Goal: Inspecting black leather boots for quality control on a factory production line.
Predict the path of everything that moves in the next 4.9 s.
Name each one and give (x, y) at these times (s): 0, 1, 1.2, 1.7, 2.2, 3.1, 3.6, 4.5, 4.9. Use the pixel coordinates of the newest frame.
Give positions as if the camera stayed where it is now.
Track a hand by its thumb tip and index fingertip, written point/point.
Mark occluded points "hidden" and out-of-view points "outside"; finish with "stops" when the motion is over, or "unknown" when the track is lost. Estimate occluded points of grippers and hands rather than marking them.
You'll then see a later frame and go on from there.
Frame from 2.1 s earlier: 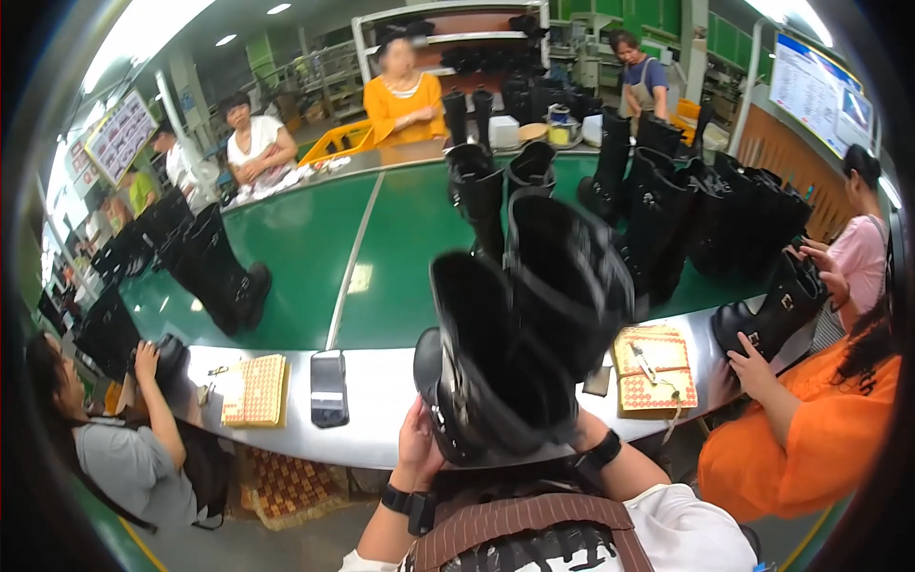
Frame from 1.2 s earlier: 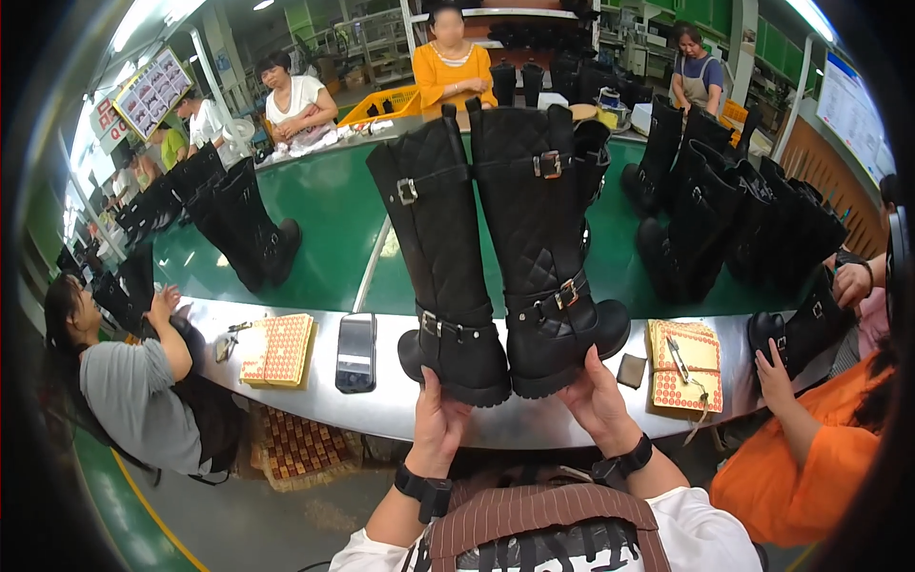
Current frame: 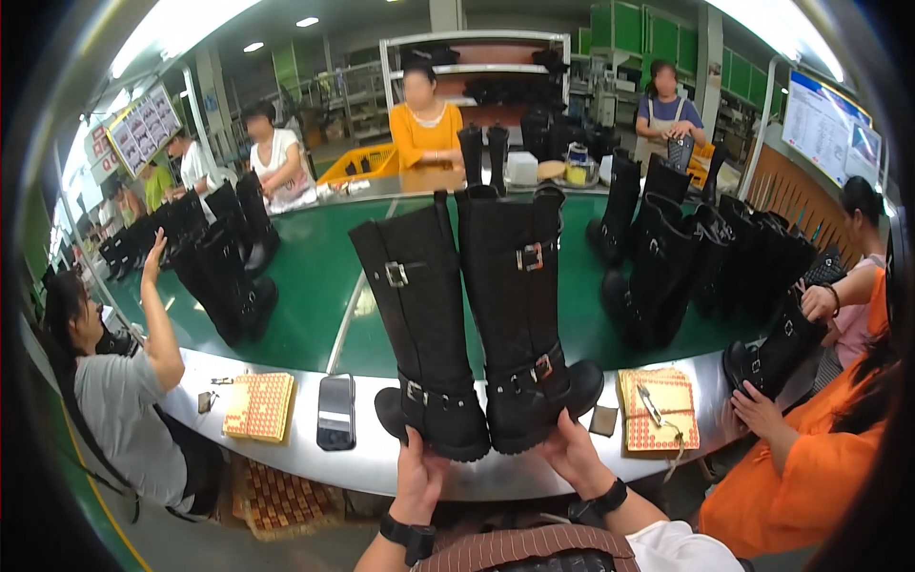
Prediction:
tall black buckled boot: (426, 329) (574, 467) (554, 452) (498, 361) (422, 369) (415, 211) (408, 216) stops
tall black buckled boot: (520, 322) (526, 381) (521, 381) (425, 363) (346, 335) (384, 207) (378, 212) stops
left hand: (406, 426)/(421, 405) (434, 438)/(455, 424) (442, 433)/(461, 419) (489, 445)/(466, 403) (447, 412)/(426, 403) (423, 255)/(400, 235) (390, 225)/(385, 233) (490, 532)/(528, 514) (451, 520)/(473, 503)
right hand: (561, 409)/(542, 396) (533, 452)/(512, 430) (495, 444)/(495, 417) (487, 451)/(487, 420) (522, 385)/(506, 380) (550, 381)/(536, 387) (532, 385)/(527, 386) (521, 404)/(541, 353) (537, 458)/(544, 452)

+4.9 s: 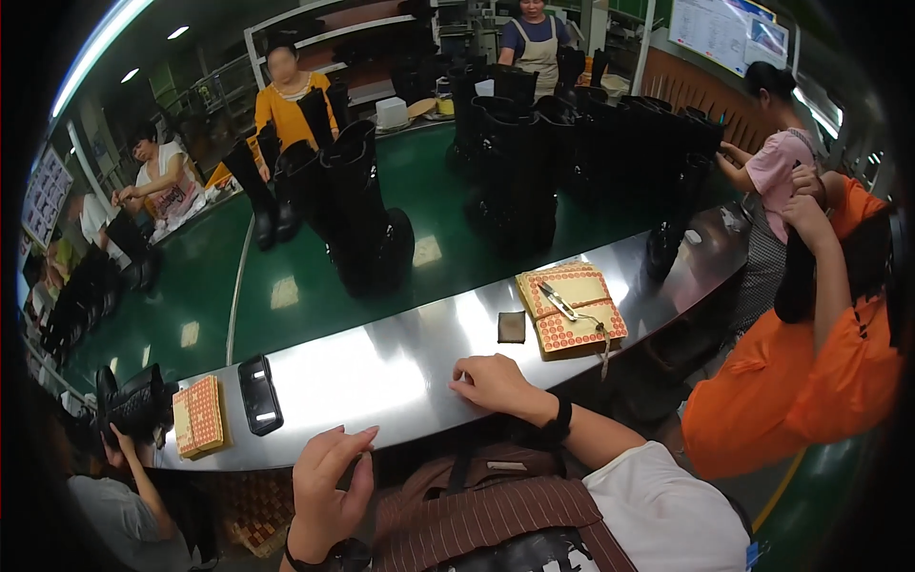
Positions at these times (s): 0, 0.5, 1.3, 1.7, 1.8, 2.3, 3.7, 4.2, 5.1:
tall black buckled boot: (326, 217) (326, 217) (326, 217) (326, 217) (326, 217) (326, 217) (326, 217) (299, 196) (263, 350)
tall black buckled boot: (366, 207) (366, 207) (366, 207) (366, 207) (366, 207) (366, 207) (366, 207) (343, 203) (389, 289)
right hand: (453, 385)/(460, 377) (513, 427)/(519, 428) (564, 476)/(559, 483) (561, 474)/(558, 479) (556, 463)/(553, 468) (549, 486)/(550, 487) (502, 440)/(487, 433) (460, 415)/(449, 401) (422, 389)/(440, 315)

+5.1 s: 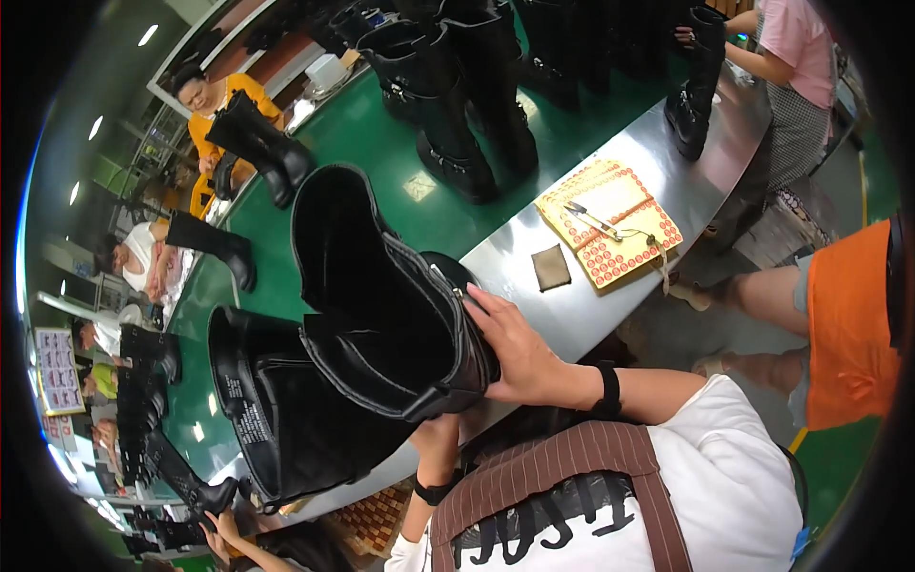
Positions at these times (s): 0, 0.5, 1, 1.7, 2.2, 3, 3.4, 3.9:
tall black buckled boot: (300, 415) (329, 327) (285, 343) (285, 398) (262, 410) stops
tall black buckled boot: (393, 307) (518, 203) (447, 237) (447, 237) (447, 237) (475, 243) (471, 246) (539, 210)
left hand: (451, 387)/(406, 374) (436, 363)/(419, 348) (365, 423)/(315, 390) (288, 477)/(243, 458) (368, 494)/(290, 499) (405, 206)/(385, 203) (332, 297)/(385, 295) (530, 341)/(525, 302)
right hand: (476, 380)/(465, 299) (520, 313)/(510, 278) (471, 369)/(440, 319) (373, 356)/(363, 329) (561, 281)/(493, 240) (574, 325)/(540, 329) (579, 331)/(552, 338) (706, 265)/(684, 287)

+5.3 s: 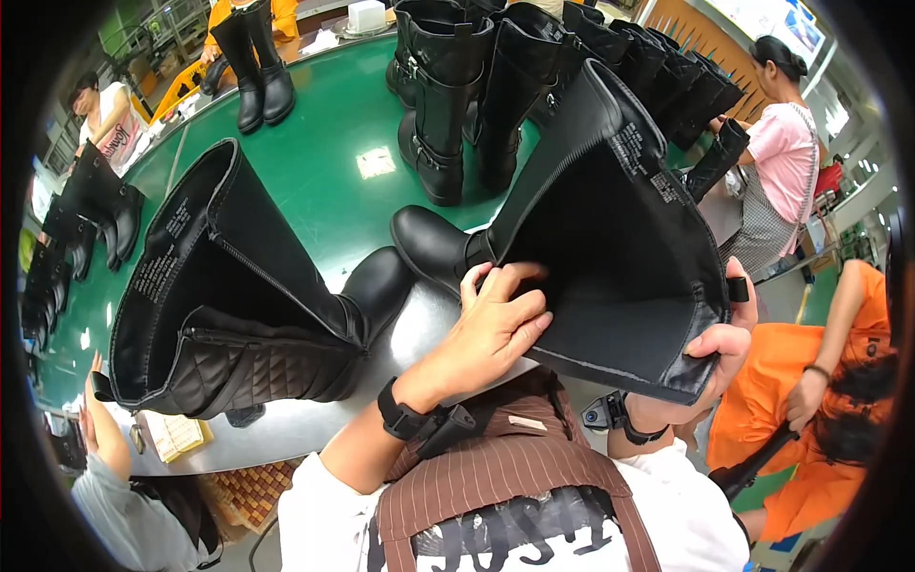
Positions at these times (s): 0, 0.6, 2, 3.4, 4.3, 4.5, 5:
tall black buckled boot: (243, 307) (243, 307) (243, 307) (239, 314) (246, 296) (246, 297) (213, 282)
tall black buckled boot: (600, 250) (551, 210) (592, 231) (561, 211) stops
left hand: (543, 321)/(536, 322) (465, 301)/(450, 281) (549, 305)/(537, 386) (355, 380)/(334, 364) (359, 380)/(328, 356) (355, 382)/(315, 349) (203, 297)/(184, 224)
right hand: (689, 328)/(692, 344) (610, 219)/(742, 208) (515, 337)/(515, 299) (344, 360)/(367, 388) (480, 397)/(479, 382) (389, 370)/(381, 341) (246, 307)/(272, 299)

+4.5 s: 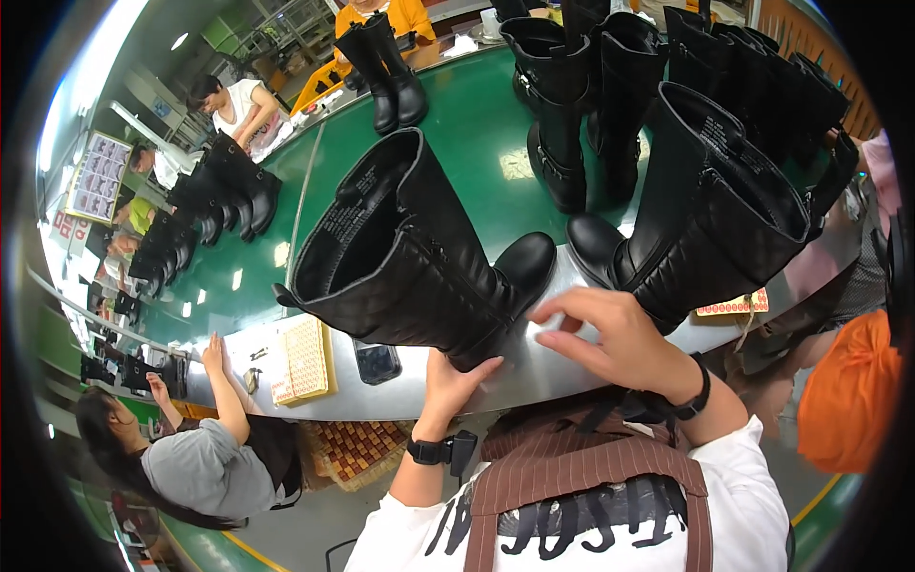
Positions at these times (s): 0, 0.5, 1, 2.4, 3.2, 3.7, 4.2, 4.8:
tall black buckled boot: (415, 265) (407, 239) (403, 255) (416, 290) (432, 287) (433, 289) (363, 339) (326, 316)
tall black buckled boot: (701, 222) (701, 222) (701, 222) (666, 234) (657, 243) (659, 243) (699, 259) (467, 292)
left hand: (495, 358)/(462, 324) (395, 249)/(386, 189) (498, 348)/(441, 302) (470, 325)/(492, 298) (473, 327)/(503, 297) (478, 331)/(504, 300) (501, 339)/(496, 309) (449, 328)/(454, 302)
right hand: (541, 339)/(539, 312) (429, 265)/(451, 263) (437, 265)/(459, 300) (648, 283)/(613, 276) (637, 309)/(592, 304) (631, 315)/(591, 298) (584, 317)/(592, 274) (574, 238)/(534, 252)

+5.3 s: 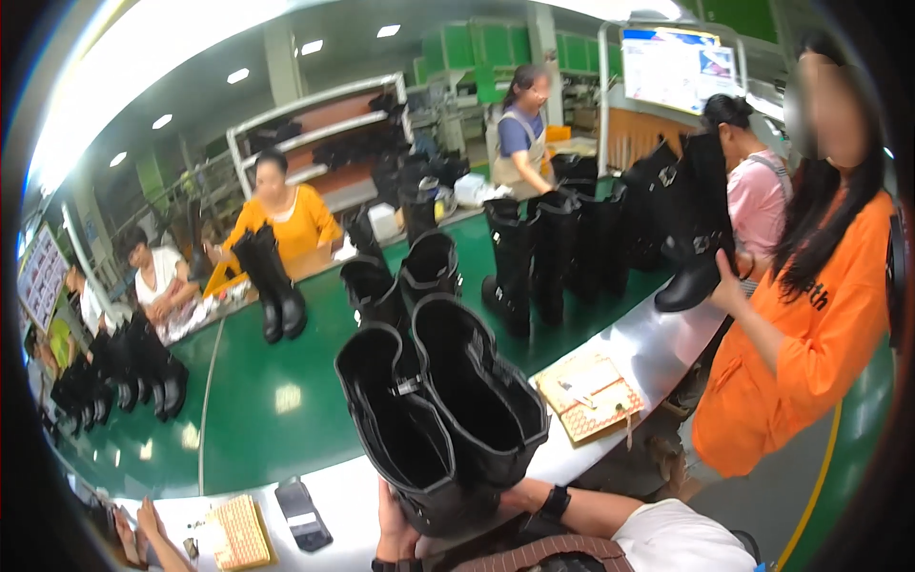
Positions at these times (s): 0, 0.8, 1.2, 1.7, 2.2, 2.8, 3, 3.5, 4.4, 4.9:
tall black buckled boot: (400, 429) (336, 386) (338, 382) (348, 386) (335, 388) (345, 375) (350, 373) (355, 382) (350, 400) (317, 418)
tall black buckled boot: (479, 393) (418, 351) (424, 344) (445, 344) (453, 342) (446, 337) (451, 336) (462, 349) (461, 353) (451, 364)
left hand: (379, 475)/(408, 456) (351, 489)/(377, 466) (351, 491)/(374, 464) (360, 489)/(371, 466) (357, 492)/(357, 468) (352, 482)/(362, 466) (354, 485)/(364, 467) (365, 489)/(368, 463) (364, 501)/(372, 475) (330, 520)/(330, 500)
right hand: (473, 445)/(441, 463) (505, 424)/(475, 427) (511, 424)/(482, 425) (518, 432)/(489, 425) (518, 439)/(504, 423) (519, 424)/(502, 419) (520, 429)/(510, 423) (522, 437)/(508, 426) (516, 448)/(507, 432) (523, 448)/(509, 426)

